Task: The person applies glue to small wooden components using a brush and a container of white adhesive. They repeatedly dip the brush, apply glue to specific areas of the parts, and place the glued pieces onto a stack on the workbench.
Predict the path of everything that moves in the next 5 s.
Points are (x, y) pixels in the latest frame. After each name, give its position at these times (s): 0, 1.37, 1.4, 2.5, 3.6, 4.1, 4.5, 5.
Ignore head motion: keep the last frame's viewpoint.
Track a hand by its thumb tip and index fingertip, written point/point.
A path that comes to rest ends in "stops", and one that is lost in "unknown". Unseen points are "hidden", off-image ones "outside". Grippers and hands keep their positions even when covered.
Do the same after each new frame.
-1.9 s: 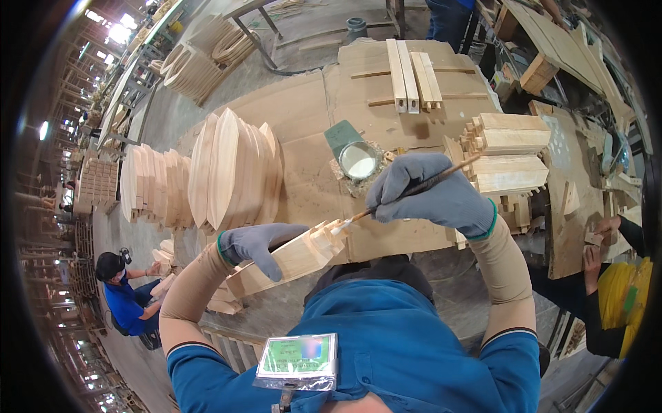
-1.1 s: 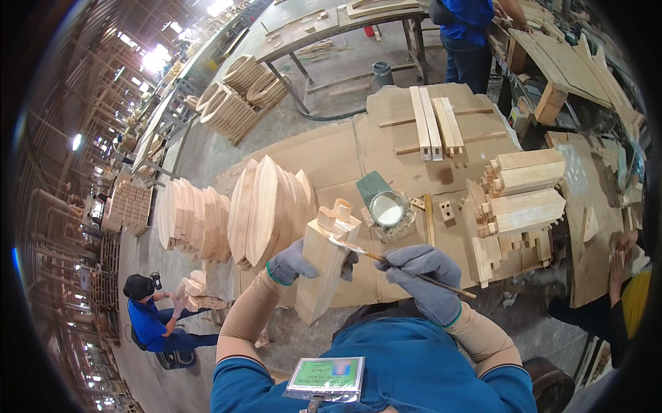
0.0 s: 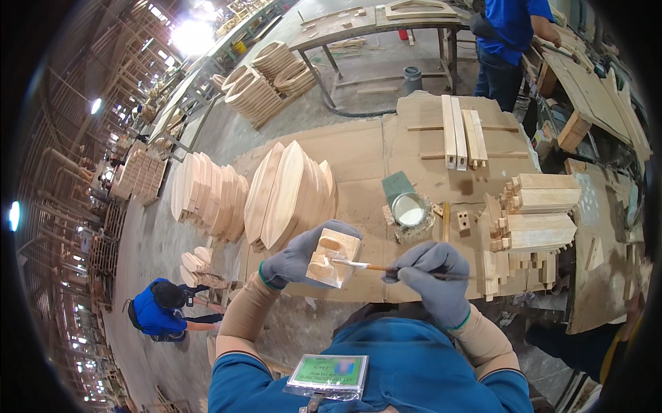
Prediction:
thin glue brush: (398, 269) (382, 273) (380, 274) (381, 250) (473, 117) (483, 115) (516, 122) (541, 148)
pair of tenoned wooden rails: (333, 258) (332, 265) (331, 266) (337, 249) (313, 255) (306, 271) (316, 219) (332, 146)
bunch of glued wooden parts: (462, 134) (462, 134) (462, 134) (462, 134) (462, 135) (475, 139) (508, 144) (514, 138)
left hand: (336, 285)/(354, 236) (333, 294)/(347, 240) (334, 292)/(347, 238) (347, 278)/(339, 228) (322, 265)/(312, 249) (323, 279)/(300, 263) (331, 251)/(310, 231) (363, 157)/(360, 129)
right hand: (408, 272)/(425, 272) (378, 278)/(387, 278) (378, 282)/(382, 281) (383, 265)/(399, 265) (450, 130)/(465, 114) (464, 137)/(477, 116) (495, 139)/(507, 122) (525, 148)/(524, 137)

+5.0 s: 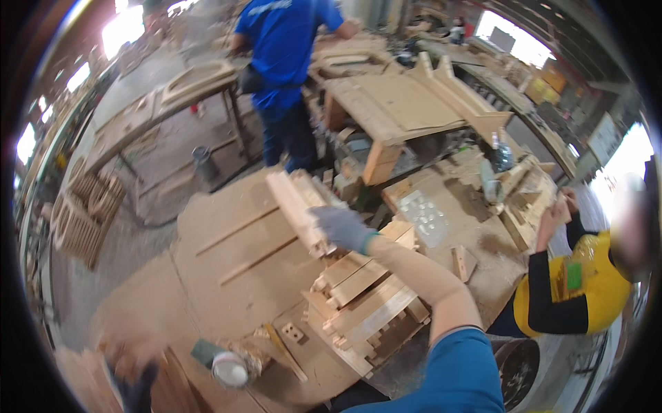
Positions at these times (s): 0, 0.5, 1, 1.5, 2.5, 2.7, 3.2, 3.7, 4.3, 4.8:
thin glue brush: (343, 208) (393, 236) hidden hidden hidden hidden hidden hidden outside outside
pair of tenoned wooden rails: (129, 356) (268, 224) (278, 227) stops
curved mortised wooden piece: (134, 388) (134, 388) (134, 388) (134, 388) (185, 408) (187, 406) (177, 397) (175, 400) (179, 408) outside
left hand: (156, 361)/(133, 339) (276, 240)/(282, 234) (278, 250)/(285, 236) outside (160, 406)/(176, 383) (166, 402)/(176, 384) (167, 406)/(168, 395) (166, 409)/(164, 397) outside/(162, 394) outside
right hand: (321, 227)/(315, 213) (370, 258)/(368, 242) (374, 255)/(369, 240) (281, 325)/(270, 311) outside outside outside outside outside outside

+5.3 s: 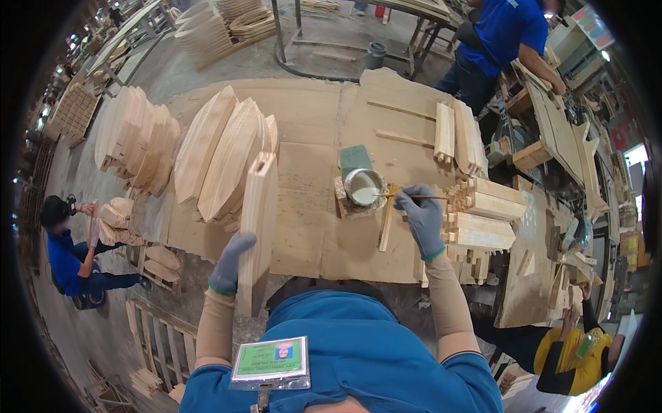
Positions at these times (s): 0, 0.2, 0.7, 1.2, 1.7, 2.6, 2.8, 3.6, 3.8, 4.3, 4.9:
thin glue brush: (409, 196) (400, 201) (400, 202) (407, 218) (405, 225) (415, 194) (418, 198) (410, 180) (408, 184) (406, 197) (397, 218)
curved mortised wooden piece: (257, 232) (268, 249) (303, 241) (326, 238) (330, 240) (328, 245) (327, 249) (294, 235) (286, 224) (271, 214) (306, 206)
left hand: (247, 236)/(264, 227) (264, 266)/(268, 239) (298, 257)/(299, 228) (323, 250)/(320, 224) (321, 261)/(318, 227) (309, 279)/(307, 230) (309, 283)/(306, 232) (293, 241)/(296, 218) (281, 223)/(290, 218) (258, 186)/(292, 194) (305, 163)/(324, 183)
right hand: (401, 194)/(402, 194) (386, 197)/(388, 198) (407, 199)/(403, 197) (411, 215)/(409, 218) (410, 221)/(409, 223) (389, 204)/(396, 206) (390, 208)/(400, 208) (406, 178)/(408, 178) (400, 181)/(402, 184) (406, 192)/(404, 192) (412, 208)/(406, 214)

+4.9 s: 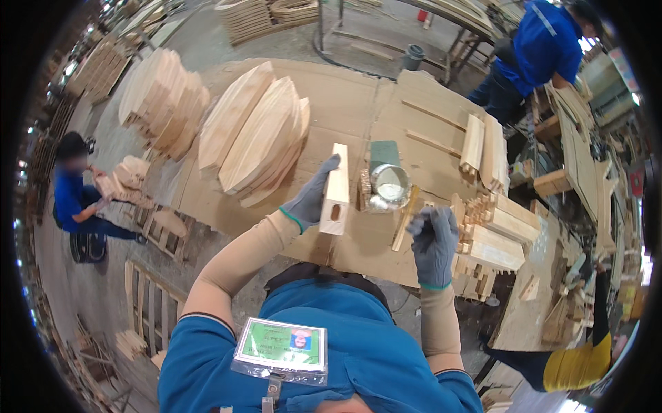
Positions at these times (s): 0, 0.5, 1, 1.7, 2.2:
thin glue brush: (422, 219) (384, 224) (384, 236) (393, 236) (362, 232)
left hand: (342, 148)/(356, 172) (343, 161)/(362, 172) (340, 159)/(361, 173) (341, 157)/(364, 167) (331, 145)/(347, 157)
right hand: (438, 211)/(432, 217) (404, 230)/(409, 231) (393, 240)/(402, 236) (352, 238)/(371, 231) (326, 227)/(344, 221)

